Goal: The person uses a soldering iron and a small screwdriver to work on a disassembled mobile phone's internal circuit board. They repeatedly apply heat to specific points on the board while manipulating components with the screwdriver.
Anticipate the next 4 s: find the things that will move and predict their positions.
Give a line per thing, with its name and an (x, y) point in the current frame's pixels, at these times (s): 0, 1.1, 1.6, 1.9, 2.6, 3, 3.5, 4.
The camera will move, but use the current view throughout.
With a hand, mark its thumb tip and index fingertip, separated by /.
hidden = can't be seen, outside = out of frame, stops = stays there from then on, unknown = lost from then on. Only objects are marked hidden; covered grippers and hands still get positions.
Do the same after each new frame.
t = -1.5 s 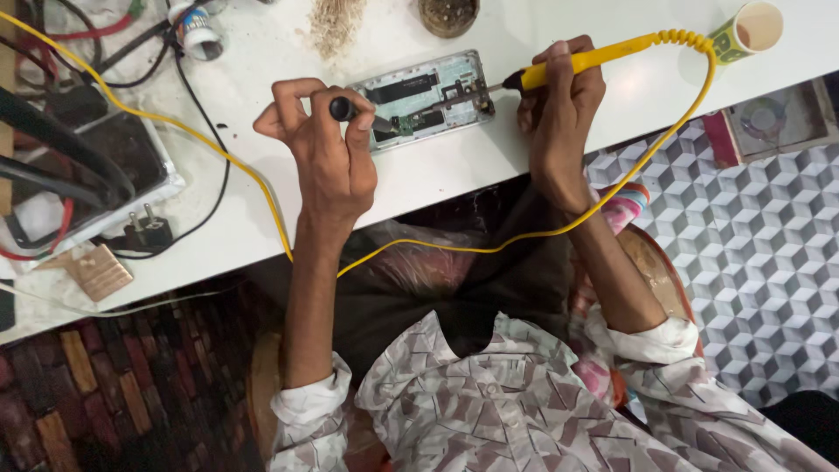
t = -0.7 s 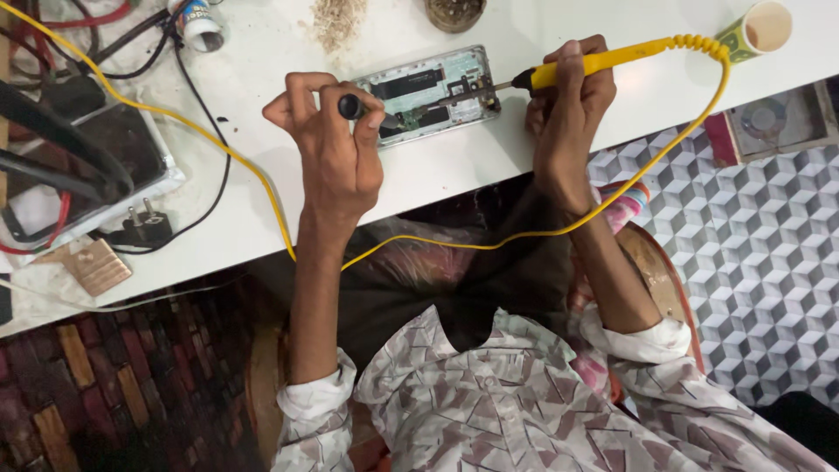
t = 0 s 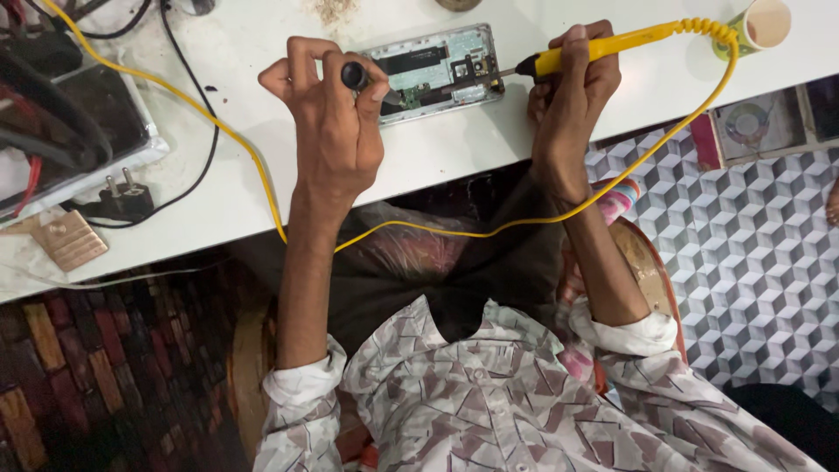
yellow soldering iron: (587, 51) (589, 50) (587, 54) (563, 37) (537, 71) (522, 65) (522, 64) (653, 30)
left hand: (388, 77)/(381, 77) (385, 75)/(378, 74) (380, 79)/(379, 82) (375, 84)/(376, 82) (375, 88)/(377, 81) (371, 89)/(376, 82) (371, 92)/(375, 86) (374, 80)/(371, 83)
right hand: (585, 29)/(565, 55) (590, 29)/(570, 54) (575, 29)/(557, 52) (539, 20)/(549, 45) (518, 61)/(509, 54) (504, 70)/(481, 49) (515, 68)/(487, 45) (633, 18)/(618, 49)

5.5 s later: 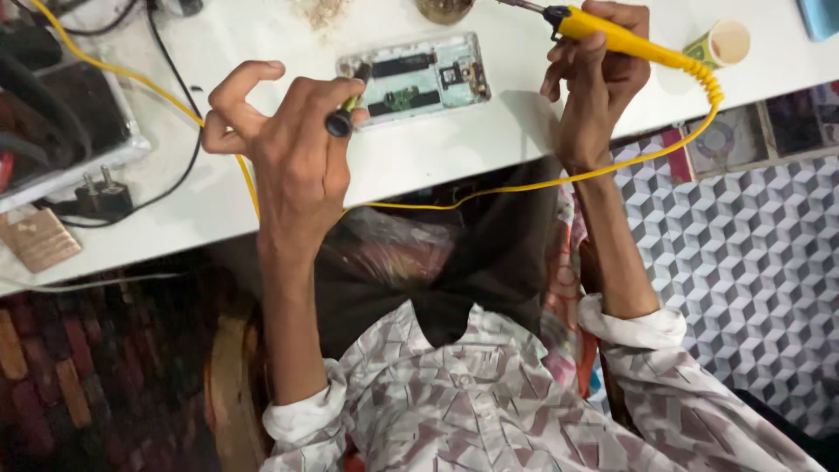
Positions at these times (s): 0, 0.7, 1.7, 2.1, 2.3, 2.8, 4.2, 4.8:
yellow soldering iron: (610, 35) (593, 79) (587, 75) (586, 75) (583, 74) (585, 65) (577, 78) (567, 77)
small green and black screwdriver: (351, 100) (357, 127) (388, 94) (388, 94) (388, 94) (388, 94) (291, 72) (343, 38)
left hand: (348, 103)/(356, 90) (341, 161)/(353, 134) (348, 190)/(364, 152) (348, 192)/(366, 152) (355, 198)/(375, 154) (385, 233)/(416, 191) (267, 73)/(267, 65) (325, 30)/(333, 21)
right hand: (605, 27)/(592, 12) (597, 56)/(569, 74) (589, 54)/(562, 75) (586, 51)/(558, 73) (582, 48)/(553, 71) (584, 39)/(554, 63) (586, 54)/(556, 70) (572, 49)/(541, 73)

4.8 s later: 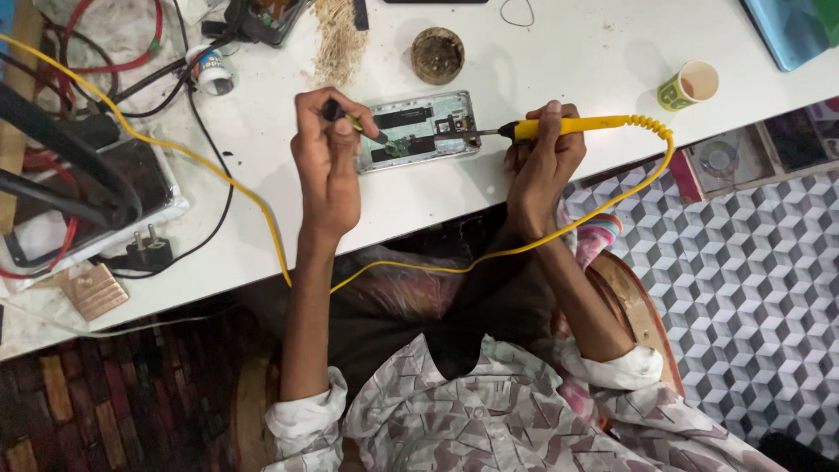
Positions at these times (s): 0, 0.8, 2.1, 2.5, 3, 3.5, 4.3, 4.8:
yellow soldering iron: (557, 127) (558, 126) (532, 88) (525, 83) (491, 67) (505, 98) (583, 139) (563, 121)
small green and black screwdriver: (357, 125) (361, 127) (365, 111) (377, 79) (357, 94) (348, 112) (361, 119) (364, 129)
left hand: (343, 118)/(349, 108) (348, 116)/(354, 111) (346, 103)/(354, 86) (366, 59)/(367, 54) (351, 72)/(351, 73) (341, 91)/(346, 89) (343, 107)/(359, 100) (350, 121)/(360, 108)
right hand: (558, 104)/(534, 125) (553, 104)/(532, 125) (488, 75)/(499, 100) (488, 82)/(499, 84) (464, 87)/(468, 72) (476, 87)/(480, 105) (588, 114)/(562, 132) (564, 98)/(541, 117)

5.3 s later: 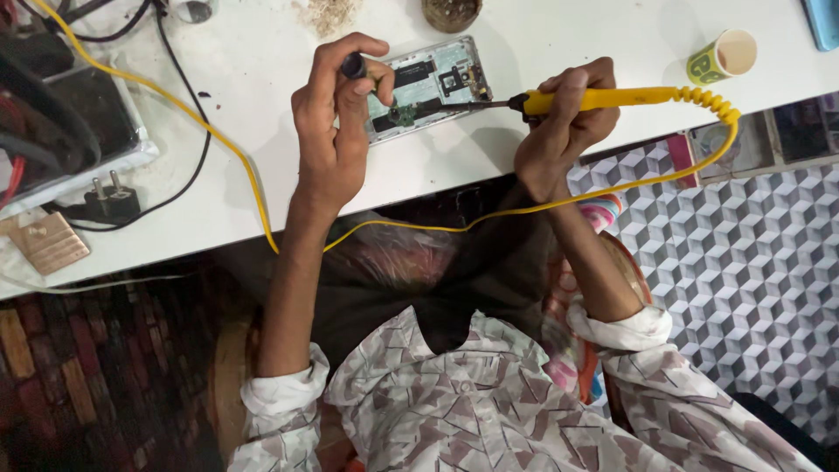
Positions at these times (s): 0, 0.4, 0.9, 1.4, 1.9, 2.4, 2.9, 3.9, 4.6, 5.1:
yellow soldering iron: (583, 100) (579, 101) (544, 63) (575, 84) outside outside (636, 32) (593, 106) (586, 106) (583, 123)
small green and black screwdriver: (371, 83) (371, 84) (369, 83) (367, 85) (364, 55) (375, 44) (385, 58) (380, 80) stops
left hand: (363, 75)/(379, 51) (360, 75)/(378, 49) (359, 73)/(375, 47) (358, 75)/(375, 54) (352, 44)/(371, 14) (365, 32)/(382, 9) (374, 50)/(387, 20) (366, 69)/(375, 35) stops
right hand: (581, 76)/(557, 93) (575, 72)/(553, 96) (505, 64)/(506, 33) (568, 46)/(550, 78) outside outside (628, 29)/(613, 19) (595, 87)/(566, 100) (593, 85)/(563, 102) (577, 91)/(549, 111)

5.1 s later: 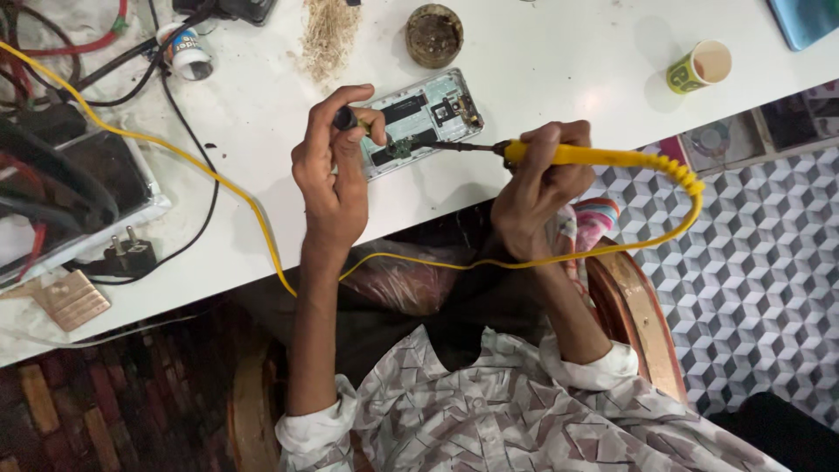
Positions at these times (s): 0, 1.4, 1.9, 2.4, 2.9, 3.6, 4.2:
yellow soldering iron: (561, 155) (522, 136) (591, 81) (550, 80) (564, 67) (594, 109) (585, 131)
left hand: (353, 121)/(364, 88) (347, 128)/(358, 98) (344, 130)/(356, 97) (343, 130)/(354, 93) (349, 136)/(356, 99) (348, 135)/(348, 95) (354, 136)/(353, 104)
right hand: (552, 127)/(530, 143) (492, 116)/(499, 147) (575, 52)/(566, 58) (525, 53)/(528, 62) (542, 53)/(539, 57) (607, 101)/(580, 95) (578, 115)/(553, 130)

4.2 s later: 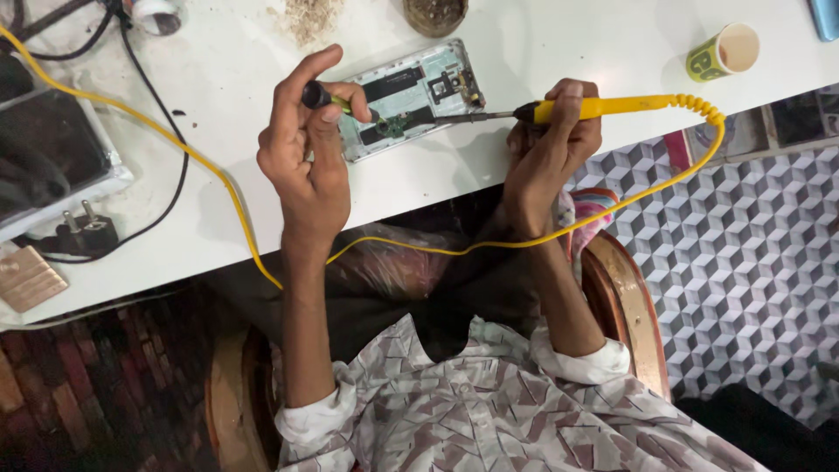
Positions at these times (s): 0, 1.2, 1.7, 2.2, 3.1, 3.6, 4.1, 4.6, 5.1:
yellow soldering iron: (585, 109) (575, 107) (575, 109) (576, 107) (575, 109) (579, 108) (573, 107) (569, 114) outside
right hand: (579, 90)/(550, 106) (572, 90)/(543, 103) (570, 90)/(542, 105) (570, 89)/(544, 102) (568, 88)/(543, 102) (575, 91)/(546, 101) (566, 87)/(542, 97) (557, 97)/(531, 108) outside/(567, 1)

